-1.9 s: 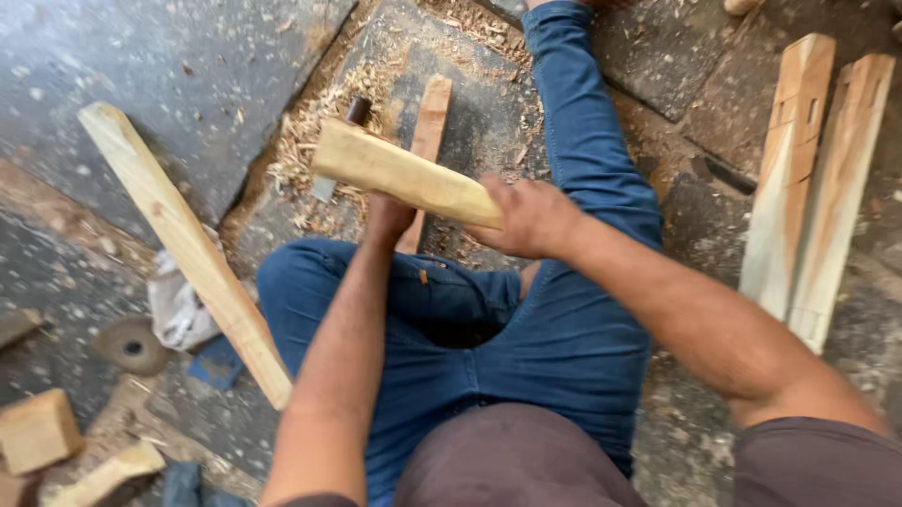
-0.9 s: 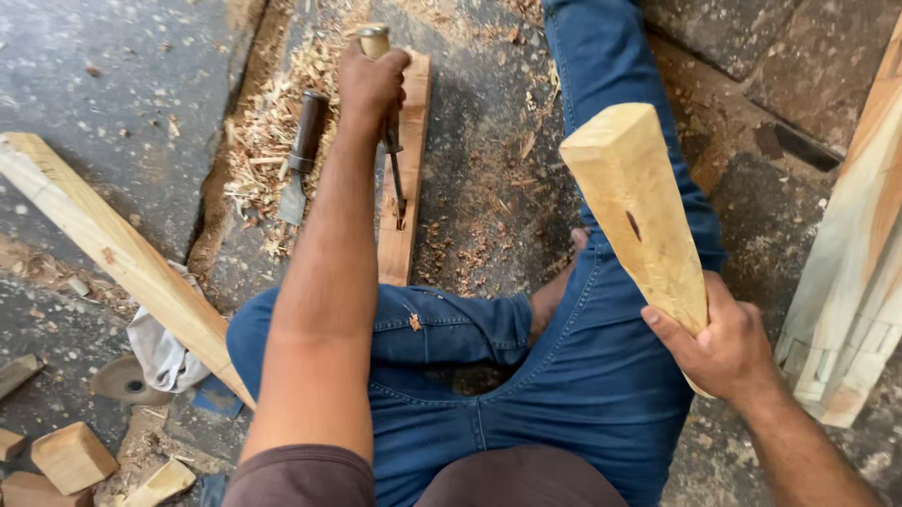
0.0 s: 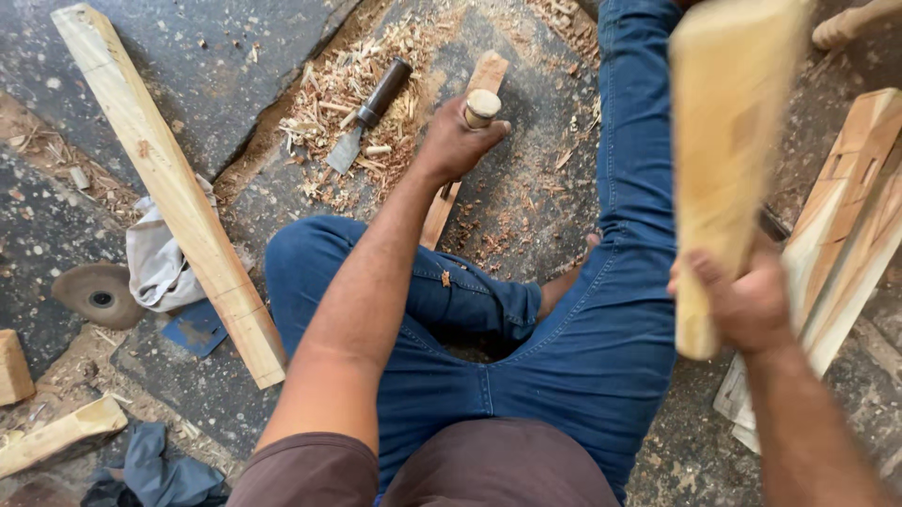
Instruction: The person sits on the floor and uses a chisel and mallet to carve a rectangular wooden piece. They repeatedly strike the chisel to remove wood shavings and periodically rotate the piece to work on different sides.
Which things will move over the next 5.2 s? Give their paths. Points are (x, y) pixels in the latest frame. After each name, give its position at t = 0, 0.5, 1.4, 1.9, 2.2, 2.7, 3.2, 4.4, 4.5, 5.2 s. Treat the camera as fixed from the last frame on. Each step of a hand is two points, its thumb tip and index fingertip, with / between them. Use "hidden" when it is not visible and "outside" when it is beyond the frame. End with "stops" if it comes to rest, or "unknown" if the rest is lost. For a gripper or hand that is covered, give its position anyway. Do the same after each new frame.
pale wooden club mallet: (722, 169) (510, 135) (536, 239) (526, 252) (520, 238) (519, 260) (535, 250) (694, 246) stops
narrow chisel with light wooden handle: (475, 118) (462, 137) (489, 106) (417, 205) (432, 162) (427, 190) (432, 144) (480, 89) (469, 106) (444, 104)
left hand: (495, 128)/(484, 116) (498, 135)/(491, 103) (511, 95)/(509, 91) (439, 170)/(433, 162) (446, 177)/(445, 169) (482, 168)/(461, 164) (464, 150)/(453, 144) (497, 85)/(483, 72) (494, 84)/(482, 67) (476, 99)/(463, 97)
right hand: (681, 254)/(686, 238) (532, 179)/(543, 149) (533, 254)/(523, 269) (522, 251)/(510, 262) (516, 256)/(507, 269) (511, 262)/(506, 269) (522, 271)/(521, 274) (672, 305)/(677, 297) (679, 302)/(682, 292) (680, 299)/(682, 294)

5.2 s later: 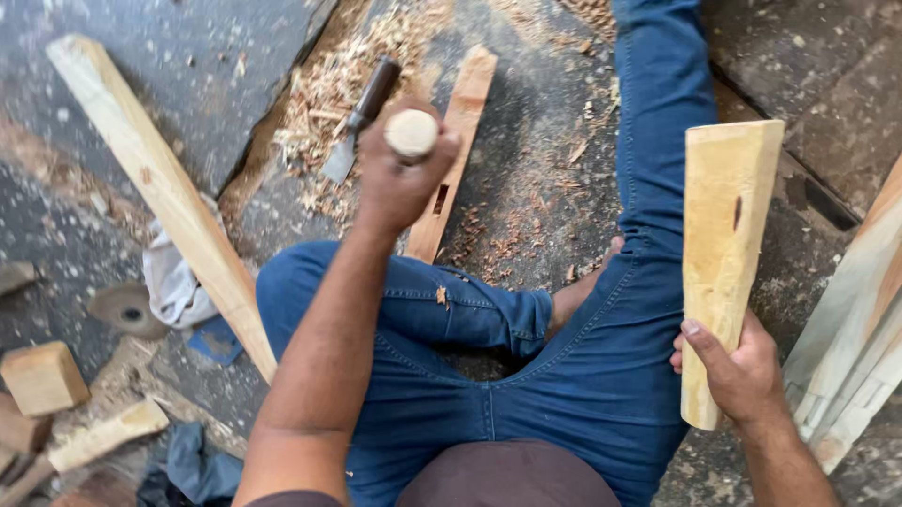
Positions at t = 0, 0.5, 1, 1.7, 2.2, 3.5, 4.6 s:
pale wooden club mallet: (720, 265) (725, 260) (703, 286) (764, 264) (805, 244) (522, 178) (599, 205)
narrow chisel with light wooden handle: (411, 144) (418, 140) (455, 195) (419, 154) (457, 127) (449, 193) (467, 166)
left hand: (447, 134)/(433, 133) (455, 131)/(448, 131) (481, 183)/(467, 163) (453, 164)/(429, 131) (477, 127)/(466, 115) (474, 189)/(459, 164) (499, 154)/(485, 153)
right hand: (692, 326)/(697, 315) (692, 320)/(702, 313) (683, 334)/(692, 323) (731, 328)/(734, 319) (750, 317)/(759, 311) (539, 213)/(548, 202) (592, 253)/(587, 248)

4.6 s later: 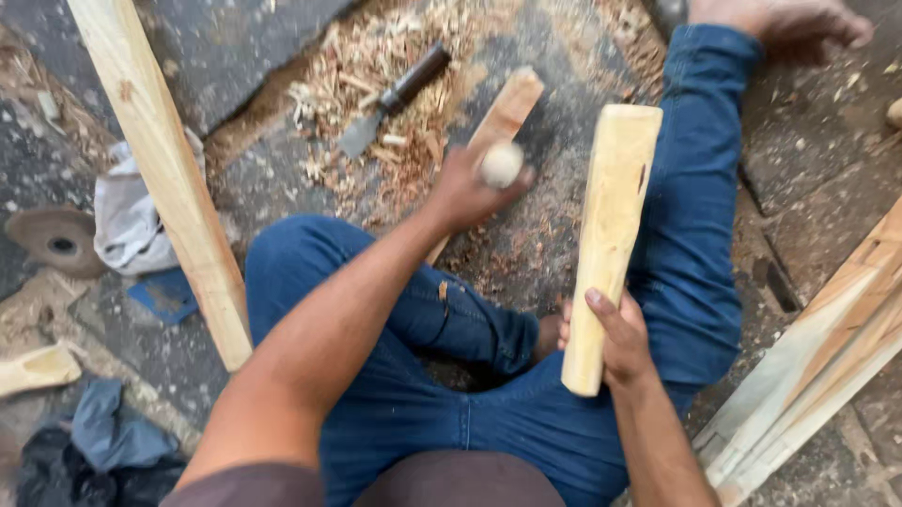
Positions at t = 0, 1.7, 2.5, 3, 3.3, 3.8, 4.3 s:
pale wooden club mallet: (609, 242) (605, 280) (589, 218) (577, 174) (847, 334) (598, 231) (617, 230)
narrow chisel with light wooden handle: (499, 169) (492, 157) (514, 160) (507, 184) (521, 149) (508, 125) (530, 137)
left hand: (537, 168)/(518, 161) (505, 203)/(511, 162) (520, 168)/(532, 134) (519, 203)/(532, 163) (539, 166)/(531, 152) (526, 148)/(511, 138) (549, 132)/(530, 121)
right hand: (594, 287)/(583, 279) (576, 353)/(586, 331) unknown

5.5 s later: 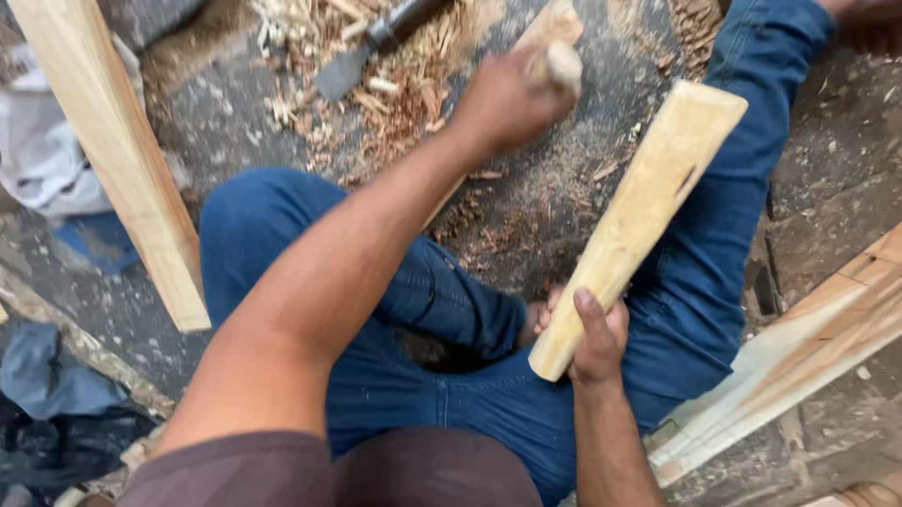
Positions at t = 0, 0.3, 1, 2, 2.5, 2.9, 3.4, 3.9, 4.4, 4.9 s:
pale wooden club mallet: (637, 223) (622, 223) (789, 361) (756, 345) (556, 242) (627, 282) (604, 136) (602, 126) stops
narrow chisel with light wooden handle: (551, 70) (562, 49) (491, 175) (534, 66) (541, 163) (547, 235) (298, 223) (510, 259) (633, 236) (610, 241)
reddish wooden piece with mortise slot: (547, 31) (547, 31) (547, 31) (547, 31) (547, 31) (547, 31) (547, 31) (547, 31) (396, 51) (435, 87)
left hand: (572, 133)/(558, 111) (581, 113)/(562, 101) (530, 199)/(505, 182) (552, 131)/(554, 54) (567, 193)/(581, 125) (555, 238)/(579, 210) (374, 222)/(348, 226) (210, 389)/(178, 382) (236, 330)/(261, 336) (256, 338)/(243, 319)
right hand: (582, 314)/(573, 289) (576, 308)/(559, 307) (716, 410)/(727, 318) (644, 452)/(655, 402) (554, 372)/(592, 349) (565, 355)/(575, 341) (537, 218)/(602, 187) (491, 304)/(520, 271) (579, 279)/(598, 251) (567, 276)/(588, 249)

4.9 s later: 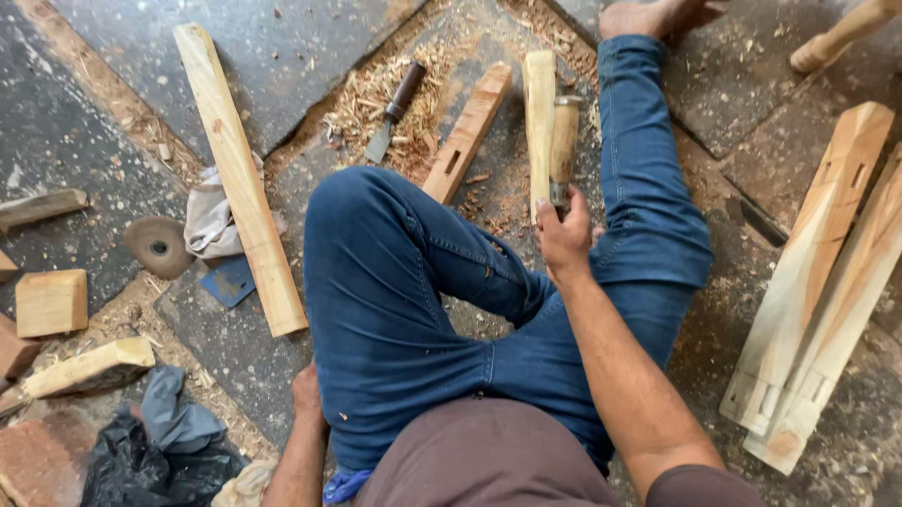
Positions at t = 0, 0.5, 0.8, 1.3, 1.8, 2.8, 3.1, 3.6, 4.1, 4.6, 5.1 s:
pale wooden club mallet: (538, 134) (538, 134) (538, 134) (538, 134) (538, 134) (544, 66) (537, 14) (583, 183) (573, 103) (561, 114) (553, 77)
narrow chisel with light wooden handle: (561, 169) (557, 166) (556, 158) (589, 146) (598, 137) (544, 136) stops
wide chisel with dark handle: (395, 113) (395, 113) (395, 113) (395, 113) (405, 141) (447, 120) (462, 139) (439, 98) (447, 110) (480, 136) (471, 135)
reddish wooden piece with mortise slot: (451, 162) (435, 145) (454, 147) (423, 177) stops
left hand: (336, 359)/(327, 346) (356, 339)/(344, 328) (363, 350)/(350, 333) (292, 183)/(279, 175) (427, 83)/(425, 62) (457, 101)/(449, 109) (478, 127)/(467, 128) (452, 105)/(442, 82) (473, 110)/(459, 108) (486, 144)/(477, 128) (488, 141)/(478, 132)
right hand: (539, 198)/(552, 183) (536, 196)/(551, 180) (535, 195)/(549, 177) (579, 163)/(589, 160) (581, 157)/(600, 138) (532, 152)/(546, 141) (508, 97)/(535, 73) (568, 249)/(599, 212) (534, 227)/(565, 178) (540, 182)/(605, 101) (532, 195)/(561, 153)

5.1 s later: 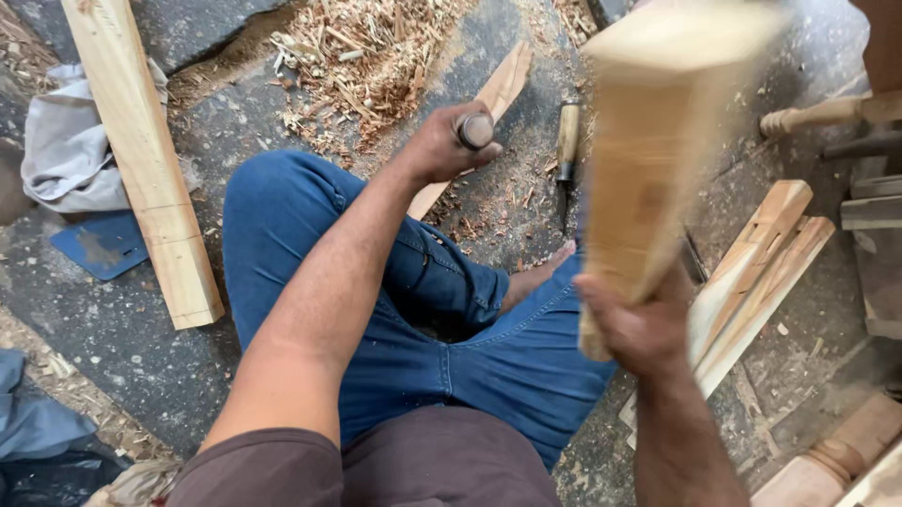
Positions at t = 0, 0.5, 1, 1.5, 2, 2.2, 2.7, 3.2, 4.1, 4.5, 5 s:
pale wooden club mallet: (651, 176) (566, 226) (558, 248) (613, 307) (699, 351) (575, 225) (603, 225) (639, 226) (566, 302) (661, 268) (664, 255)
wide chisel with dark handle: (471, 134) (471, 136) (472, 155) (506, 154) (528, 169) (522, 165) (527, 163) (527, 164) (468, 142) (522, 161) (535, 169)
left hand: (498, 156)/(488, 141) (496, 166)/(496, 134) (499, 164)/(495, 140) (534, 182)/(519, 156) (528, 193)/(537, 170) (526, 190)/(550, 156) (525, 180)/(542, 153) (519, 184)/(538, 141) (503, 157)/(488, 135) (533, 191)/(541, 158) (521, 195)/(547, 165)
right hand: (585, 283)/(619, 242) (544, 288)/(561, 257) (539, 302)/(567, 267) (575, 362)/(582, 344) (662, 354)/(697, 295) (554, 277)/(575, 255) (573, 286)/(595, 256) (592, 287)/(603, 268) (546, 325)/(552, 303) (624, 345)/(636, 315) (579, 281)/(598, 262)

